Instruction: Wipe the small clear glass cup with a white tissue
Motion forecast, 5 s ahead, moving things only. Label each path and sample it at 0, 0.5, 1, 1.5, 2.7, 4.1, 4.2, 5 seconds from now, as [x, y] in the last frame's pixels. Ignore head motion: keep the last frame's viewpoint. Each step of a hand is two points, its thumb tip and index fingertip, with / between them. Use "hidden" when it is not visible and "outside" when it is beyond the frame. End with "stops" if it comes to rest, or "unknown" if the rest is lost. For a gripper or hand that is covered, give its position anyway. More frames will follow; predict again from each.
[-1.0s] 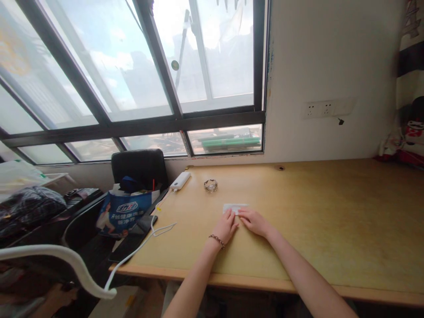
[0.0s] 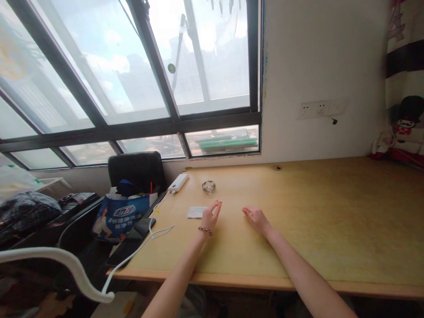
white tissue: [197, 212] [197, 212] [197, 212] [197, 212] [197, 212] [246, 202] [246, 205] [252, 204]
left hand: [220, 206]/[223, 206] [253, 205]/[258, 210] [251, 202]/[259, 209] [253, 207]/[259, 210] [252, 207]/[260, 213] [254, 213]/[257, 214] [247, 207]/[248, 206] [254, 212]/[256, 212]
right hand: [244, 210]/[244, 217] [243, 207]/[246, 218] [244, 205]/[246, 218] [245, 207]/[245, 222] [245, 208]/[245, 224] [261, 197]/[260, 204] [257, 199]/[257, 204] [254, 202]/[254, 200]

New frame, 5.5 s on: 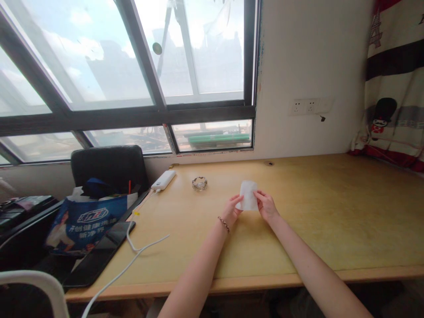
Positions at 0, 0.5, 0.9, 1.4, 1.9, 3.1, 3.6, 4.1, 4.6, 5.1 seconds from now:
small clear glass cup: [199, 183] [199, 183] [199, 183] [200, 182] [205, 180] [245, 193] [241, 192] [245, 196] [248, 199] [247, 200]
white tissue: [248, 196] [249, 196] [250, 196] [249, 199] [250, 196] [253, 196] [247, 198] [250, 196] [251, 194] [250, 208]
left hand: [244, 196]/[244, 195] [245, 198]/[238, 189] [238, 195]/[234, 190] [204, 186]/[198, 183] [210, 186]/[208, 184] [243, 197]/[244, 200] [246, 199]/[242, 196] [245, 200]/[243, 203] [247, 202]/[246, 207] [243, 197]/[244, 202]
right hand: [255, 193]/[252, 191] [252, 194]/[250, 193] [254, 194]/[253, 194] [252, 195]/[252, 199] [257, 192]/[254, 195] [263, 185]/[249, 188] [249, 194]/[246, 193] [252, 193]/[249, 189] [253, 194]/[250, 192] [250, 198]/[249, 205]

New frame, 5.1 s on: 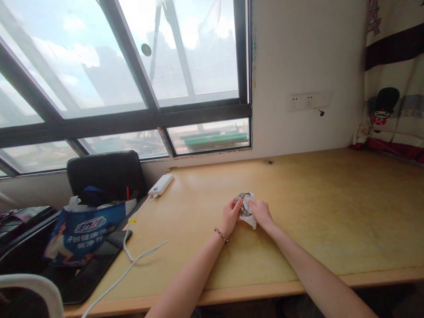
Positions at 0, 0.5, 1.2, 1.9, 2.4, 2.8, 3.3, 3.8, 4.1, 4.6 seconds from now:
left hand: [242, 200]/[243, 205] [248, 207]/[246, 197] [237, 199]/[246, 211] [246, 206]/[248, 211] [238, 202]/[242, 215] [252, 210]/[250, 206] [245, 205]/[247, 209] [236, 199]/[240, 212] [251, 210]/[251, 206] [241, 205]/[244, 214]

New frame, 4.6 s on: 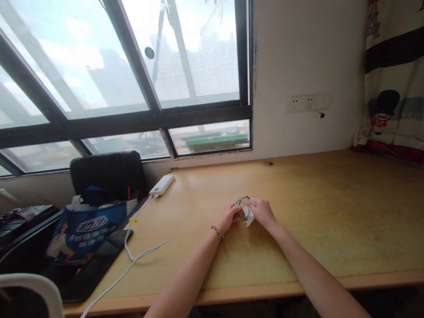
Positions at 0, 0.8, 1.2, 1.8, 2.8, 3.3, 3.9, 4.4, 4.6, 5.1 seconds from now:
left hand: [241, 206]/[244, 215] [246, 208]/[244, 215] [236, 202]/[240, 212] [246, 208]/[244, 210] [240, 202]/[245, 209] [245, 204]/[245, 200] [244, 204]/[246, 203] [237, 199]/[243, 202] [239, 201]/[244, 206] [243, 202]/[247, 203]

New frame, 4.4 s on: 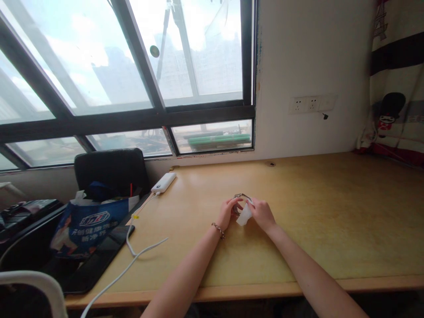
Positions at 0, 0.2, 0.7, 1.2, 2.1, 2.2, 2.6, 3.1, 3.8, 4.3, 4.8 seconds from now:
white tissue: [244, 215] [244, 218] [246, 211] [246, 214] [247, 218] [248, 221] [247, 218] [249, 216] [247, 216] [247, 213] [252, 205]
left hand: [238, 198]/[244, 201] [240, 200]/[245, 206] [244, 202]/[248, 202] [250, 212]/[249, 202] [238, 200]/[244, 212] [234, 198]/[245, 210] [234, 196]/[246, 206] [246, 204]/[245, 196] [239, 200]/[245, 207] [245, 205]/[242, 196] [252, 212]/[247, 202]
right hand: [248, 202]/[248, 205] [247, 206]/[245, 206] [250, 201]/[246, 208] [245, 208]/[244, 216] [245, 204]/[247, 209] [244, 206]/[246, 211] [249, 206]/[248, 209] [250, 207]/[248, 208] [247, 203]/[248, 205] [251, 202]/[248, 205] [257, 201]/[253, 191]

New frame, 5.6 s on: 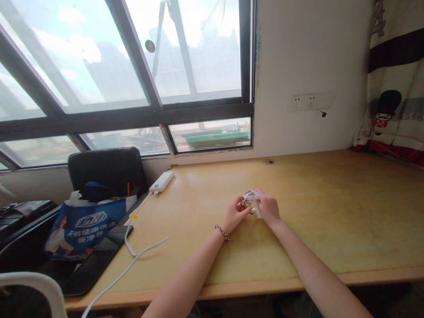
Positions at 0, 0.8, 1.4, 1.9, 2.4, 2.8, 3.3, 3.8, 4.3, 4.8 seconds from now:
small clear glass cup: [250, 201] [247, 201] [250, 197] [247, 198] [236, 194] [239, 198] [240, 202] [243, 201] [251, 203] [249, 199]
white tissue: [254, 202] [253, 202] [255, 196] [253, 198] [240, 194] [245, 192] [241, 195] [243, 195] [252, 198] [255, 199]
left hand: [252, 208]/[249, 201] [250, 207]/[246, 200] [248, 206]/[243, 198] [238, 197]/[244, 200] [228, 194]/[234, 194] [231, 195]/[236, 199] [235, 196]/[241, 202] [240, 198]/[243, 204] [253, 214]/[249, 218] [240, 196]/[247, 202]
right hand: [257, 197]/[254, 194] [255, 196]/[253, 194] [258, 196]/[254, 192] [256, 196]/[252, 189] [243, 204]/[238, 193] [246, 199]/[240, 191] [243, 204]/[235, 194] [247, 198]/[240, 192] [255, 190]/[247, 191] [257, 188]/[250, 193]

